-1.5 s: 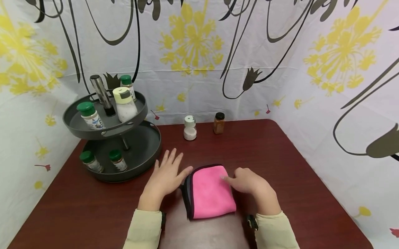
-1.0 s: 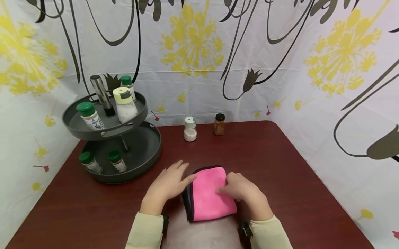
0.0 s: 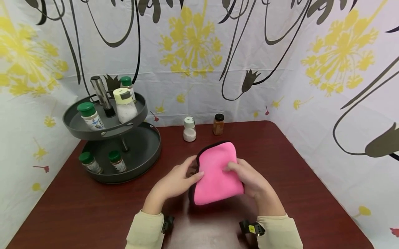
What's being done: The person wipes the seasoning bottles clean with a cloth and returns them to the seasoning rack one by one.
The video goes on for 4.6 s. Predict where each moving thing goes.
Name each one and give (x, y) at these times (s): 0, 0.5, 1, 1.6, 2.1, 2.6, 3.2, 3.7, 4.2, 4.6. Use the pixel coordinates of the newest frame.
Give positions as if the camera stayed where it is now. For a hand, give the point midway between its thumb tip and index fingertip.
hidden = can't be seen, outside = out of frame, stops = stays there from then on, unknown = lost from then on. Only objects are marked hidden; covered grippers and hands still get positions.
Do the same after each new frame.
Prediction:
pink cloth with black trim: (218, 174) (231, 158) (248, 157) (251, 155) (246, 152) (246, 150) (239, 151) (221, 147) (211, 147) (204, 146)
shaker with pale mint cap: (190, 129) (190, 129) (190, 129) (191, 128) (191, 132) (199, 132) (193, 151) (199, 153) (198, 152) hidden
left hand: (204, 165) (198, 149) (192, 125) (194, 124) (194, 127) (204, 124) (198, 145) (207, 153) (207, 149) (206, 162)
right hand: (224, 169) (240, 149) (260, 146) (264, 147) (258, 146) (259, 142) (252, 142) (216, 155) unknown

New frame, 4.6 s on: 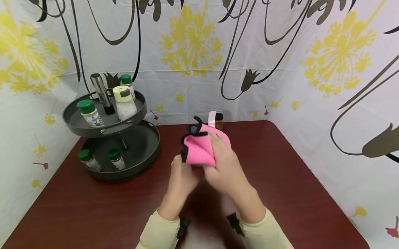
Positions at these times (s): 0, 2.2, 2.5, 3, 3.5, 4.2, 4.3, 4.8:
pink cloth with black trim: (203, 145) hidden (197, 153) (198, 150) (201, 146) (207, 143) (199, 147) (199, 143)
shaker with pale mint cap: hidden (194, 155) (192, 154) (188, 153) (185, 151) (194, 154) stops
left hand: (205, 160) (203, 156) (198, 169) (197, 164) (195, 145) (201, 153) (198, 159) (198, 157)

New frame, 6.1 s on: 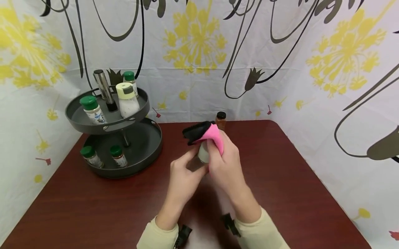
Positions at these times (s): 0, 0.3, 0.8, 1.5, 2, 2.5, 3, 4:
pink cloth with black trim: (208, 135) (212, 141) (216, 151) (219, 144) (216, 143) (215, 153) (218, 149) (213, 151)
left hand: (212, 152) (212, 151) (206, 148) (209, 148) (208, 146) (203, 143) (206, 146) (201, 147)
right hand: (209, 136) (215, 142) (215, 156) (222, 146) (214, 151) (213, 153) (218, 162) (212, 162)

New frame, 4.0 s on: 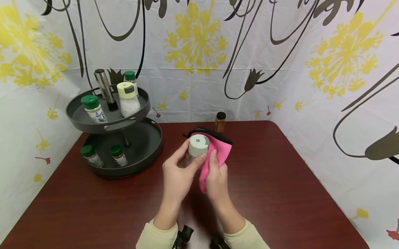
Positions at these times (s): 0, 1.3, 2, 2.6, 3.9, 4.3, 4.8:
pink cloth with black trim: (214, 151) (219, 137) (215, 150) (217, 142) (217, 147) (217, 138) (218, 143)
left hand: (202, 146) (210, 147) (205, 142) stops
right hand: (213, 161) (227, 143) (216, 146) (219, 156) (221, 152) stops

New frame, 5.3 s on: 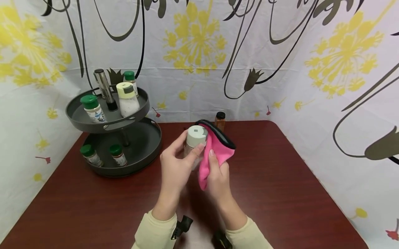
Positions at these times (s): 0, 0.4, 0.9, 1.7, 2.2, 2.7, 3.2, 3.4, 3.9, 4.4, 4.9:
pink cloth with black trim: (214, 149) (223, 132) (213, 152) (211, 153) (224, 139) (214, 150) (211, 142) (210, 154) (214, 149) (216, 136) (210, 142)
shaker with pale mint cap: (195, 144) (205, 149) (194, 147) (190, 147) (201, 158) (199, 152) (196, 151) (193, 152) (198, 149) (202, 153) (199, 153)
left hand: (200, 137) (210, 142) (198, 138) (191, 137) (205, 142) (204, 140) (202, 145) (200, 144) (203, 142) (209, 146) (204, 145)
right hand: (212, 159) (227, 142) (211, 158) (211, 156) (231, 138) (214, 162) (212, 153) (208, 160) (211, 160) (219, 147) (214, 151)

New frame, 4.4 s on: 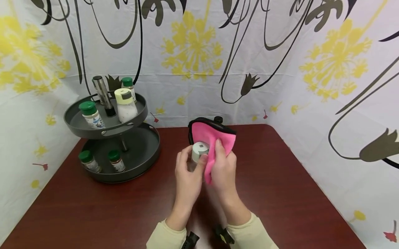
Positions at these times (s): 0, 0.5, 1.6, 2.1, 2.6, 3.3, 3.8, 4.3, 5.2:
pink cloth with black trim: (213, 140) (207, 146) (213, 152) (213, 142) (214, 140) (213, 141) (212, 149) stops
right hand: (216, 150) (211, 155) (212, 165) (216, 155) (219, 149) (217, 150) (215, 158) (212, 166) (214, 159)

